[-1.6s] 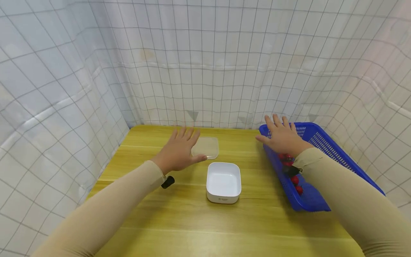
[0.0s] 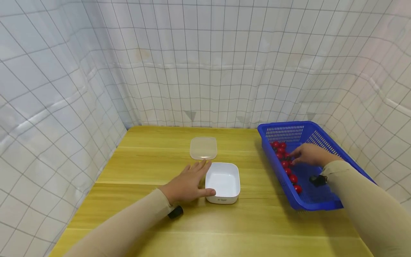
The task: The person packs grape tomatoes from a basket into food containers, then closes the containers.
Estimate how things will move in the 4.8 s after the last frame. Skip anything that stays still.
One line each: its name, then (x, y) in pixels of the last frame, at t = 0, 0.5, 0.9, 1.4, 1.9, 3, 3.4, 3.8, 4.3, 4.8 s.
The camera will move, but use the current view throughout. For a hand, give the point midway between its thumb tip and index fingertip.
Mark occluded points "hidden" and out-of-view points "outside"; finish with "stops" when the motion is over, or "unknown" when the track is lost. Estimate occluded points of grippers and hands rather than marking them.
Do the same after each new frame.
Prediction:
red grape tomato: (292, 163) (292, 163) (292, 163) (292, 163) (292, 163) (294, 160) (296, 155) (294, 149) (267, 145) (236, 155)
right hand: (283, 161) (284, 164) (284, 165) (284, 166) (285, 165) (287, 164) (288, 159) (286, 152) (259, 147) (229, 160)

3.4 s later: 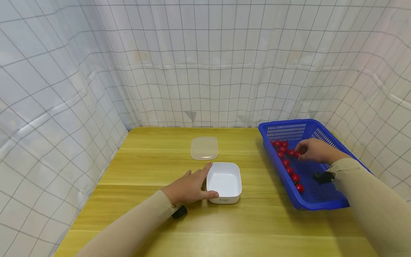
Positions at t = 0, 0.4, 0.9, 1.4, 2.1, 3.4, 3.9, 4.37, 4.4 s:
red grape tomato: (297, 154) (296, 147) (267, 144) (236, 155) (221, 166) (211, 186) stops
right hand: (290, 158) (287, 151) (259, 147) (229, 160) (214, 170) (217, 159) (261, 133) (287, 144) (287, 145)

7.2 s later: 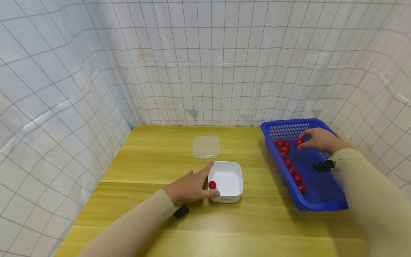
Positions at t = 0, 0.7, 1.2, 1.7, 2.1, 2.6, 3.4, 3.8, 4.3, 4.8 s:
red grape tomato: (299, 143) (267, 136) (240, 150) (228, 162) (225, 165) (223, 167) (218, 180) stops
right hand: (290, 145) (260, 139) (233, 154) (221, 165) (218, 168) (216, 170) (234, 138) (265, 127) (282, 136) (283, 141)

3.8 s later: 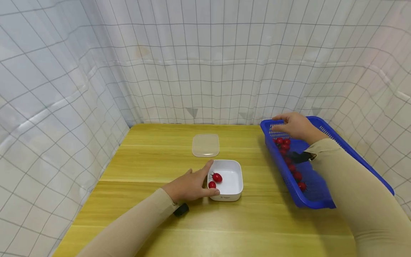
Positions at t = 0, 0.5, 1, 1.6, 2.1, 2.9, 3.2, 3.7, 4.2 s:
right hand: (264, 125) (282, 134) (282, 139) stops

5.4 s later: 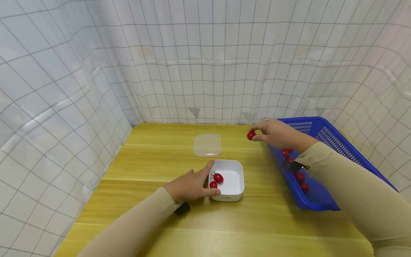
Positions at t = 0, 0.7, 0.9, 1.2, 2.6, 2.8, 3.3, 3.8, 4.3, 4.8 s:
red grape tomato: (251, 135) (230, 159) (229, 162) (227, 163) (232, 189) stops
right hand: (244, 136) (223, 161) (221, 163) (220, 164) (249, 127) (268, 125) (283, 145) (281, 149) stops

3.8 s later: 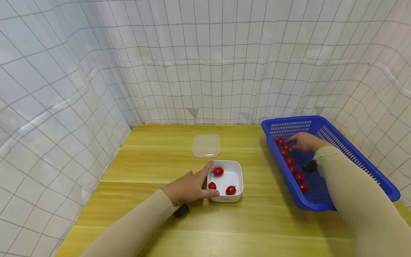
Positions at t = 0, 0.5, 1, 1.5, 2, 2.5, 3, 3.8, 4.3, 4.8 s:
red grape tomato: (287, 148) (287, 147) (288, 147) (288, 147) (288, 146) (289, 146) (289, 146) (291, 142) (289, 130) (258, 134)
right hand: (280, 149) (281, 148) (282, 148) (282, 148) (282, 148) (283, 148) (283, 148) (285, 144) (281, 132) (251, 134)

